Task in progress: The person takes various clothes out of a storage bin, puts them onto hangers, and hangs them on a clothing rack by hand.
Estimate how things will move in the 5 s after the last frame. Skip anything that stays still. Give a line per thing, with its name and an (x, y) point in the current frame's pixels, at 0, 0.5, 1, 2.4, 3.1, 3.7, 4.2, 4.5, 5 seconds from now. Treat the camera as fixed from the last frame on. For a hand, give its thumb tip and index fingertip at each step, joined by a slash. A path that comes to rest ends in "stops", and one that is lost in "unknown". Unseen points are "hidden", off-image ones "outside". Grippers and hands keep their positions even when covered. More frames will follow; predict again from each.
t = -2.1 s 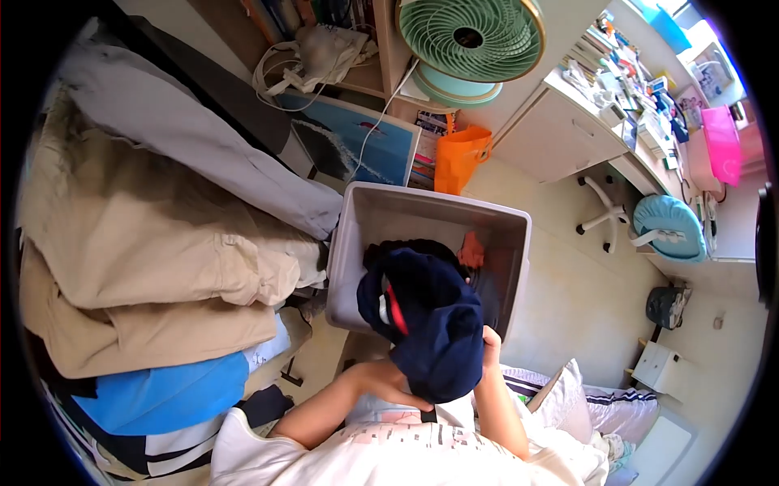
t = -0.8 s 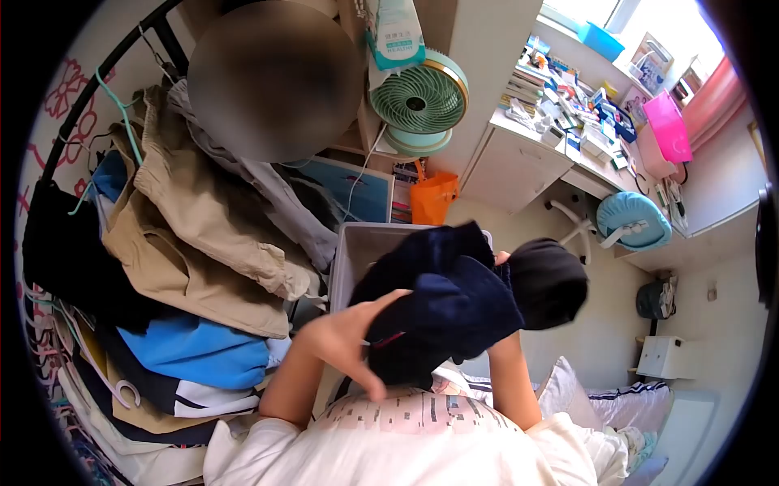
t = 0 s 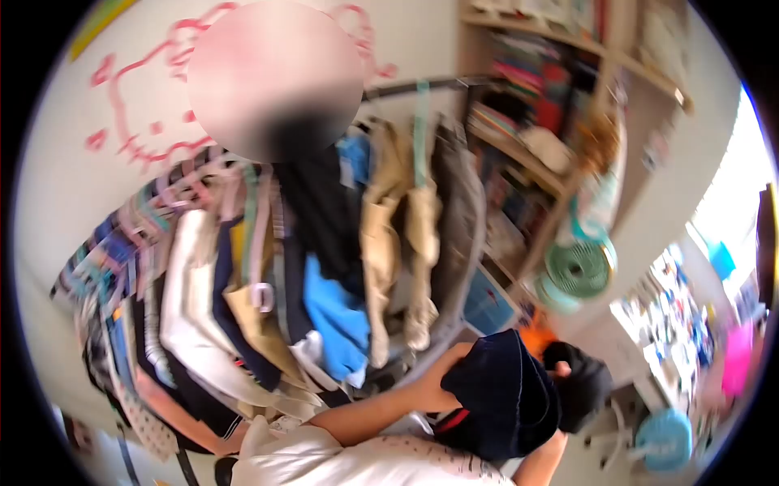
navy garment with red and white stripes: (499, 395) (218, 229) (237, 205) hidden hidden hidden (228, 216) stops
black garment: (578, 383) (518, 354) (487, 311) hidden hidden hidden (386, 147) stops
long black garment: (506, 364) (506, 364) (506, 364) (506, 364) (476, 380) (524, 334) (538, 365) (572, 394) (577, 404)
coral orange garment: (523, 382) (523, 382) (523, 382) (523, 382) (485, 383) (524, 359) (551, 365) (573, 369) (566, 419)
left hand: (466, 408)/(474, 349) (189, 202)/(157, 120) (223, 194)/(210, 134) (438, 408)/(441, 398) (449, 401)/(443, 401) (474, 395)/(497, 368) (450, 318)/(462, 320) (487, 339)/(506, 338) (559, 378)/(570, 372)
right hand: (541, 408)/(563, 364) (476, 410)/(494, 286) (491, 314)/(428, 232) (473, 425)/(474, 419) (452, 407)/(451, 407) (484, 391)/(489, 377) (527, 405)/(544, 390) (552, 401)/(571, 375) (555, 423)/(569, 398)

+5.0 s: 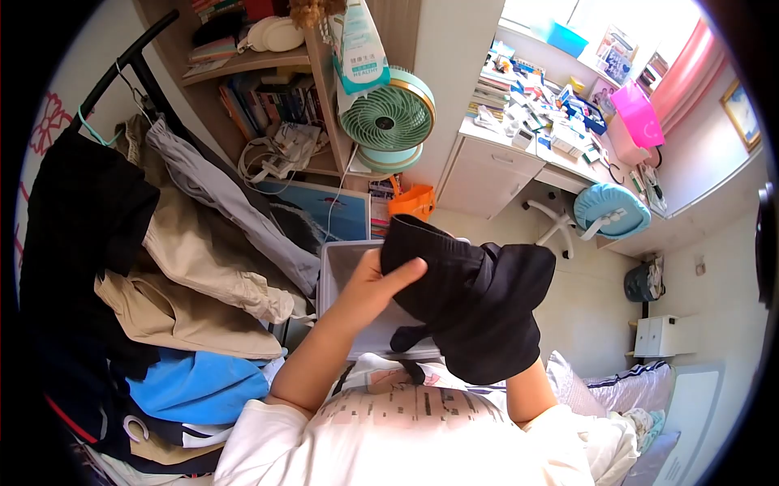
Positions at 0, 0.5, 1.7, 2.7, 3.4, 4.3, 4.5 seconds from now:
long black garment: (469, 298) (389, 242) (130, 432) (119, 465) hidden hidden hidden
coral orange garment: (469, 324) (495, 366) (354, 416) (282, 460) (185, 452) (232, 403) (224, 397)
left hand: (425, 271)/(437, 249) (357, 226)/(408, 200) (111, 474)/(100, 417) unknown
right hand: (472, 303)/(465, 271) (502, 334)/(492, 303) (326, 434)/(318, 442) (274, 469)/(246, 464) (211, 455)/(148, 439) (230, 396)/(210, 366) (164, 362)/(159, 343)

